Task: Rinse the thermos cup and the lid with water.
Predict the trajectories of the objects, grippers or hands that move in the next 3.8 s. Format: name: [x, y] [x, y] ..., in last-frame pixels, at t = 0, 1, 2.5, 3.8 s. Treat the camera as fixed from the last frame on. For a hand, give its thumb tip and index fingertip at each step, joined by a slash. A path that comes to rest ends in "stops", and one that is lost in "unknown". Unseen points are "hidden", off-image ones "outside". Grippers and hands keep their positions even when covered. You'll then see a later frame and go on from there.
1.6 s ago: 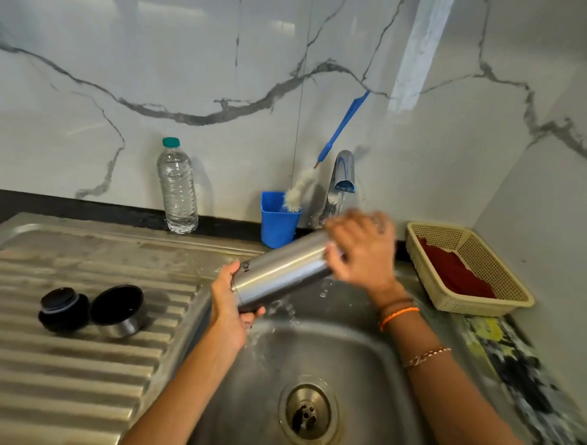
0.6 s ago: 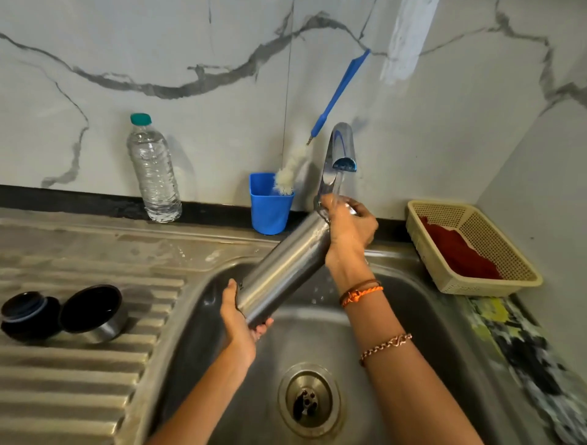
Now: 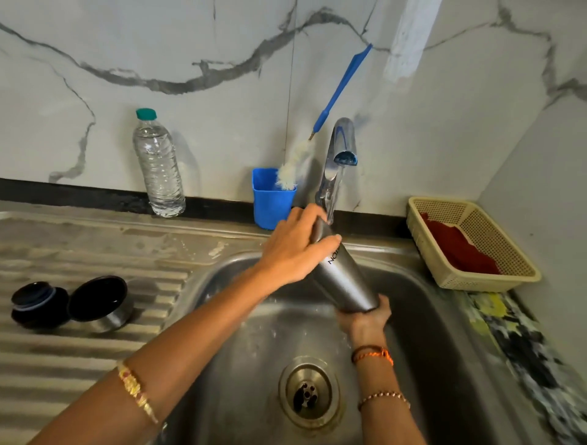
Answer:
stainless steel thermos flask: [341, 272] [286, 254] [302, 268] [342, 256]
left hand: [345, 236]/[329, 222] [232, 248]/[239, 266] [268, 296]/[283, 304] [280, 294]/[293, 305]
right hand: [374, 284]/[357, 282] [332, 211]/[336, 205] [283, 249]/[321, 217] [304, 252]/[363, 185]

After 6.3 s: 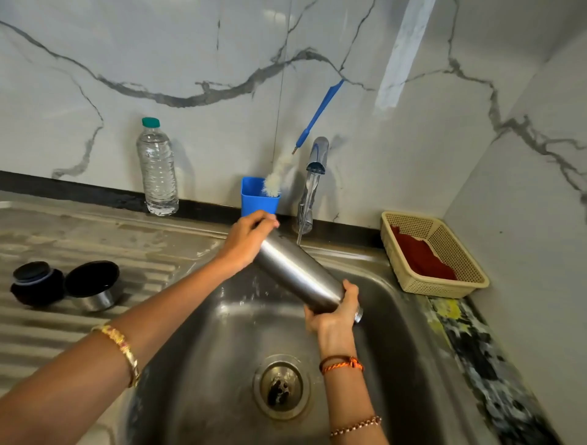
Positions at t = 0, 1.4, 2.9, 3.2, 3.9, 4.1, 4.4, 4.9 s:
stainless steel thermos flask: [303, 273] [286, 270] [283, 285] [285, 282] [309, 280] [307, 282] [299, 295] [144, 280]
left hand: [280, 216]/[281, 226] [239, 291]/[251, 301] [238, 302]/[259, 323] [240, 295]/[260, 306] [327, 267]/[298, 223] [335, 270]/[293, 219] [321, 275]/[285, 244] [141, 225]/[115, 178]
right hand: [339, 274]/[330, 283] [272, 237]/[309, 210] [271, 251]/[305, 220] [281, 250]/[310, 225] [325, 294]/[305, 298] [318, 299]/[293, 302] [313, 311]/[289, 321] [124, 350]/[145, 284]

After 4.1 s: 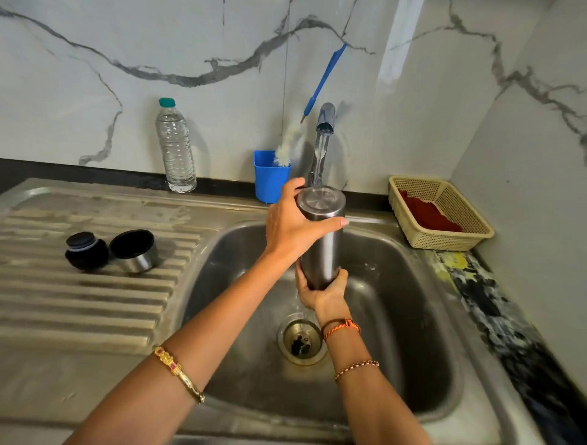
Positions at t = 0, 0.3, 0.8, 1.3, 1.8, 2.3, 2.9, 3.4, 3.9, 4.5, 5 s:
stainless steel thermos flask: [321, 240] [315, 251] [184, 230] outside outside outside outside outside hidden hidden hidden
black thermos stopper lid: [86, 251] [86, 251] [86, 251] [86, 251] [86, 251] [86, 251] [83, 243] [228, 220] [296, 208] [297, 210] [310, 210]
left hand: [347, 220]/[306, 179] [335, 224]/[300, 200] [187, 169]/[158, 136] outside outside outside [71, 253]/[88, 237] [224, 201]/[233, 206] [293, 190]/[307, 201] [295, 188]/[308, 202] [298, 191]/[314, 195]
right hand: [332, 256]/[309, 262] [329, 265]/[307, 277] [175, 285]/[184, 235] outside outside outside/[22, 183] [73, 241]/[87, 223] [240, 204]/[232, 216] [296, 184]/[285, 189] [317, 211]/[301, 187] [315, 190]/[310, 195]

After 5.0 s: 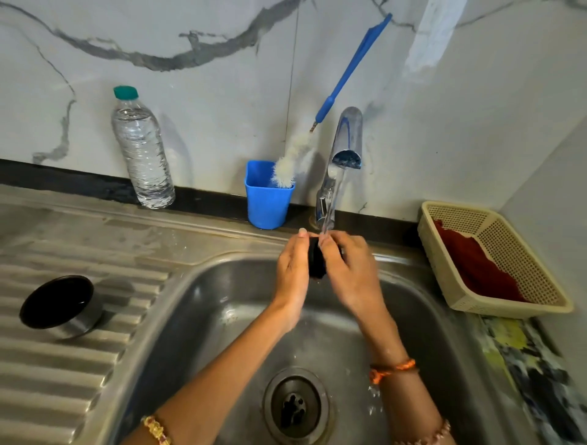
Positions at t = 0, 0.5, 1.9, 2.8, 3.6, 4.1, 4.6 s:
black thermos stopper lid: [316, 257] [301, 271] [301, 257] [311, 259] [311, 256] [340, 254] [326, 249]
left hand: [300, 228]/[321, 234] [302, 247]/[311, 271] [306, 227]/[319, 244] [303, 234]/[324, 263] [303, 228]/[320, 251] [336, 223]/[328, 231] [326, 222]/[323, 228]
right hand: [324, 231]/[316, 234] [300, 244]/[320, 258] [301, 249]/[310, 206] [321, 232]/[333, 234] [332, 254]/[332, 231] [349, 255]/[334, 239] [337, 224]/[316, 224]

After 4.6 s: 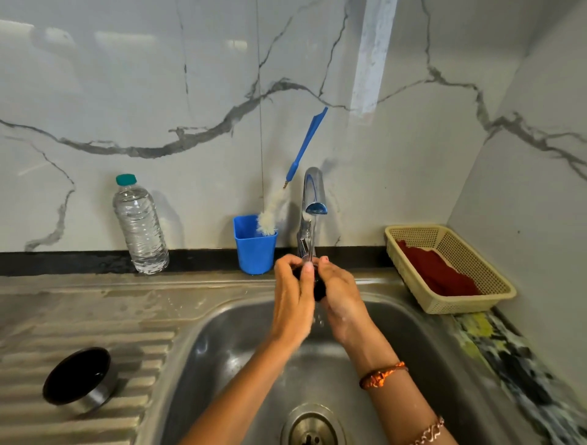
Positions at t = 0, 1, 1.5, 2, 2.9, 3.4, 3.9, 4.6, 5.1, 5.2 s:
black thermos stopper lid: [314, 281] [297, 285] [302, 285] [328, 284] [288, 290] [317, 283] [296, 281] [304, 328] [285, 364] [256, 366]
left hand: [309, 258]/[308, 263] [292, 268]/[305, 286] [289, 264]/[304, 281] [335, 280]/[325, 264] [276, 274]/[289, 279] [313, 255]/[316, 267] [294, 264]/[294, 259] [321, 322]/[308, 316] [300, 390]/[287, 334] [270, 396]/[262, 339]
right hand: [318, 259]/[301, 261] [311, 283]/[305, 271] [320, 288]/[316, 256] [339, 286]/[316, 280] [290, 275]/[295, 245] [325, 288]/[323, 280] [309, 270]/[298, 277] [315, 348]/[312, 343] [304, 386]/[286, 396] [283, 362]/[267, 378]

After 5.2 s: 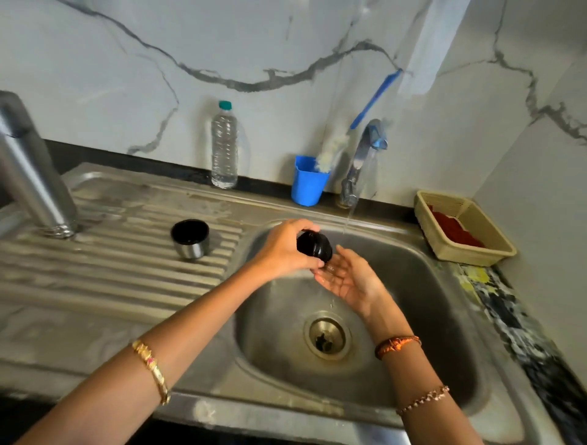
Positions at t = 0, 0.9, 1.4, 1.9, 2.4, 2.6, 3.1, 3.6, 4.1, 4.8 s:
black thermos stopper lid: [314, 246] [119, 224] [126, 232] stops
steel thermos cup with black interior: [191, 239] [191, 239] [191, 239] [204, 232] [341, 225] [357, 220] [343, 208] [343, 218] [346, 215] [351, 209]
left hand: [322, 264]/[320, 230] [130, 241]/[121, 214] [134, 236]/[114, 197] [204, 243]/[197, 214] [343, 217]/[335, 215] [351, 218]/[343, 204] [339, 208]/[344, 200] [337, 216]/[345, 215] [344, 209]/[349, 207] [339, 203]/[346, 190]
right hand: [332, 248]/[321, 254] [104, 221]/[125, 205] [141, 191]/[154, 180] [219, 232]/[212, 231] [349, 201]/[337, 214] [355, 196]/[351, 210] [343, 228]/[347, 191] [339, 232]/[349, 202] [333, 221]/[349, 204] [336, 226]/[341, 210]

